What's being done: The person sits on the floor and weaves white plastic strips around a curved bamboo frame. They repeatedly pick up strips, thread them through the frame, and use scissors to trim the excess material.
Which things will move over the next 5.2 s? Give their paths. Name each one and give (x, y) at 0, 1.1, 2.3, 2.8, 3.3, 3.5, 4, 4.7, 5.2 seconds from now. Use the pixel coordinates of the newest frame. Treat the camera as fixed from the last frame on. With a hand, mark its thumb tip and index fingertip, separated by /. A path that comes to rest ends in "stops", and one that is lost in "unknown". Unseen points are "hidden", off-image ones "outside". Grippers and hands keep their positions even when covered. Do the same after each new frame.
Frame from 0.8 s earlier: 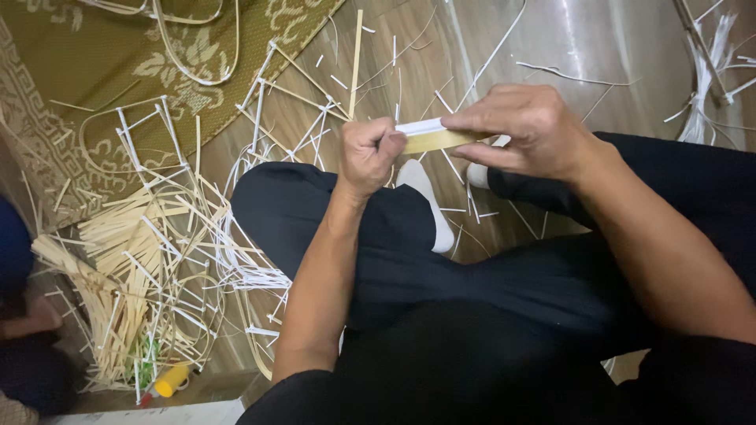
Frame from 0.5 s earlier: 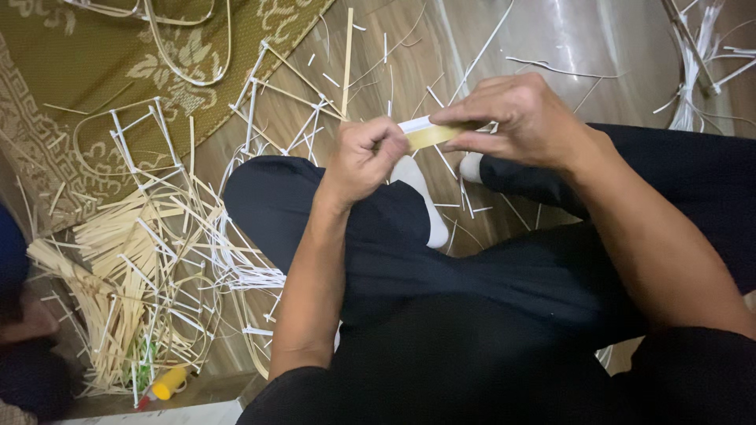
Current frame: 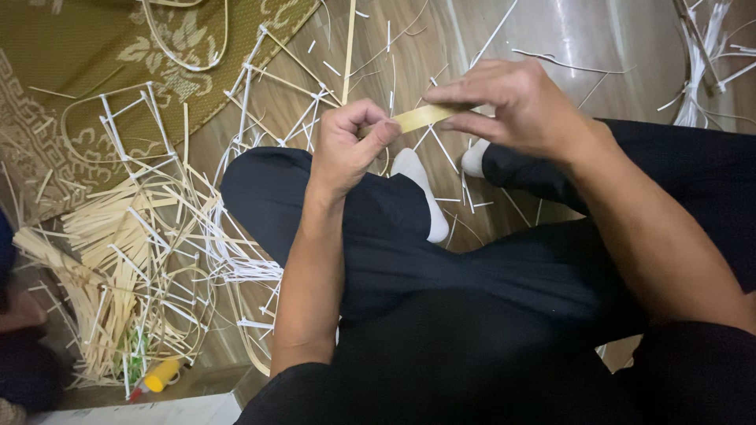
left hand: (397, 125)/(390, 132) (426, 119)/(417, 128) (415, 104)/(409, 119) (414, 107)/(409, 126) (426, 109)/(422, 122) (427, 111)/(421, 121) (426, 121)/(421, 135) (427, 129)/(419, 149) (435, 127)/(426, 139)
right hand: (444, 128)/(426, 102) (466, 125)/(447, 94) (447, 113)/(432, 88) (448, 117)/(434, 98) (444, 122)/(432, 99) (450, 125)/(432, 97) (458, 129)/(438, 109) (460, 140)/(436, 116) (454, 137)/(434, 111)

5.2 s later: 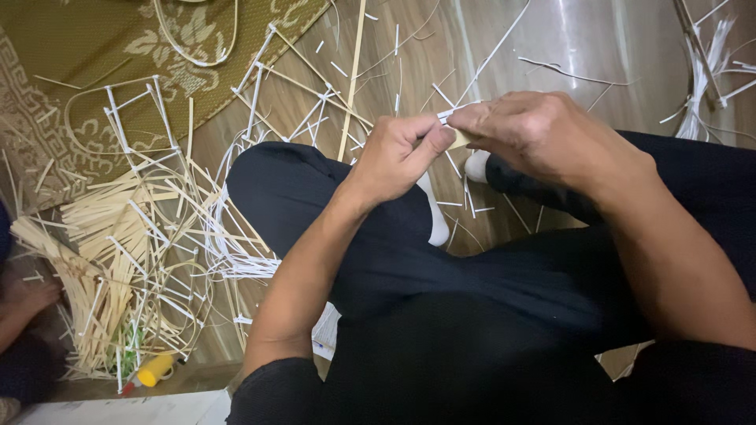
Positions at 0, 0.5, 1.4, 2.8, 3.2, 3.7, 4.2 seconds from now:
left hand: (452, 133)/(442, 145) (449, 135)/(441, 151) (194, 132)/(228, 156) (318, 93)/(342, 138) (311, 100)/(331, 143) (309, 109)/(323, 151) (300, 121)/(321, 157)
right hand: (471, 143)/(453, 117) (470, 146)/(454, 118) (461, 158)/(443, 134) (701, 300)/(702, 301) (703, 281)/(716, 277) (682, 265)/(704, 257) (677, 273)/(686, 268)

